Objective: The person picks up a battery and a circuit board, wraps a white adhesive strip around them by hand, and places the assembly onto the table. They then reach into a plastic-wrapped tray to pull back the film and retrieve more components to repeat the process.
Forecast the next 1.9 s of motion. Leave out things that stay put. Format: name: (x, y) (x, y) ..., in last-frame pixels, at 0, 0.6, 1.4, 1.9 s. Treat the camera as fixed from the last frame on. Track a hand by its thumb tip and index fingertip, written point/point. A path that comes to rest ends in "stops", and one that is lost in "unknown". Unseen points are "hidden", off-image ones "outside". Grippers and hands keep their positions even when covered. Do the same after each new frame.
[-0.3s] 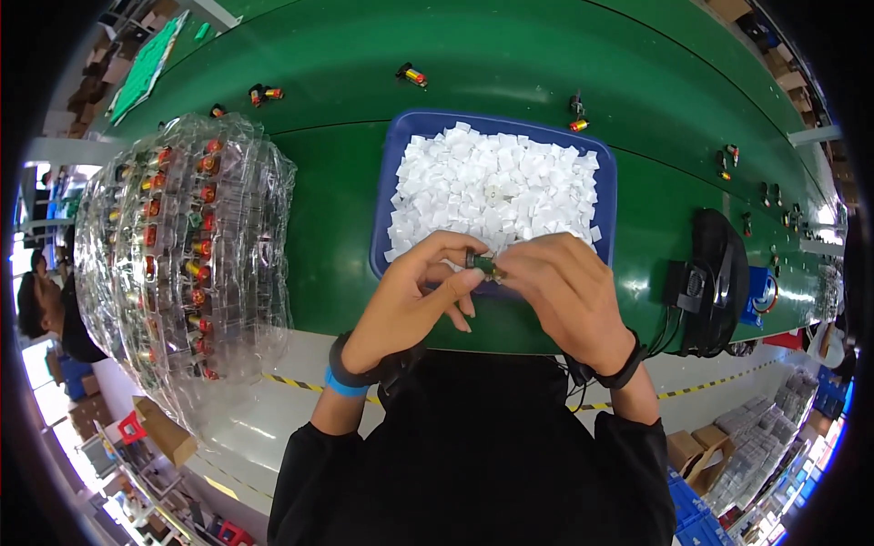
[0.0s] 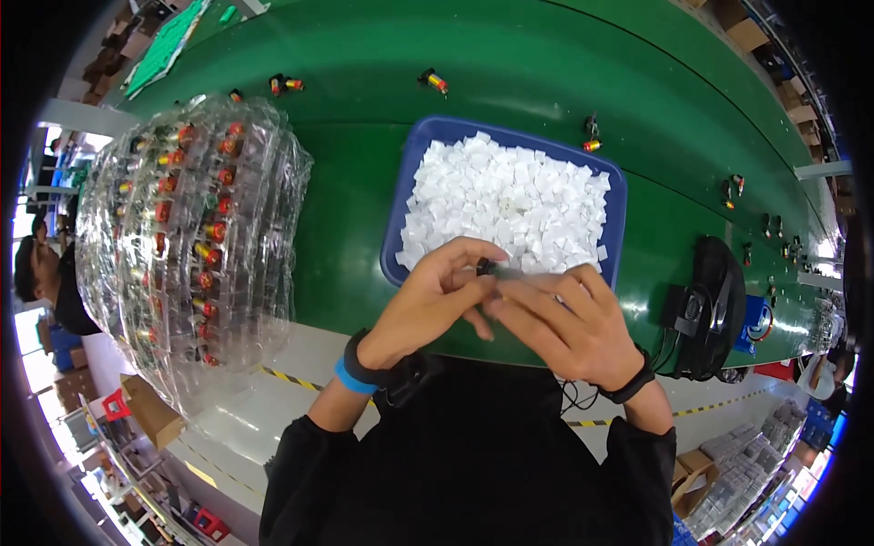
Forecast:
small circuit board assembly with yellow and red cylinder: (492, 270) (492, 272) (490, 289) (499, 269)
right hand: (525, 325)/(507, 303) (531, 294)/(536, 262) (508, 296)/(518, 267) (517, 283)/(515, 247)

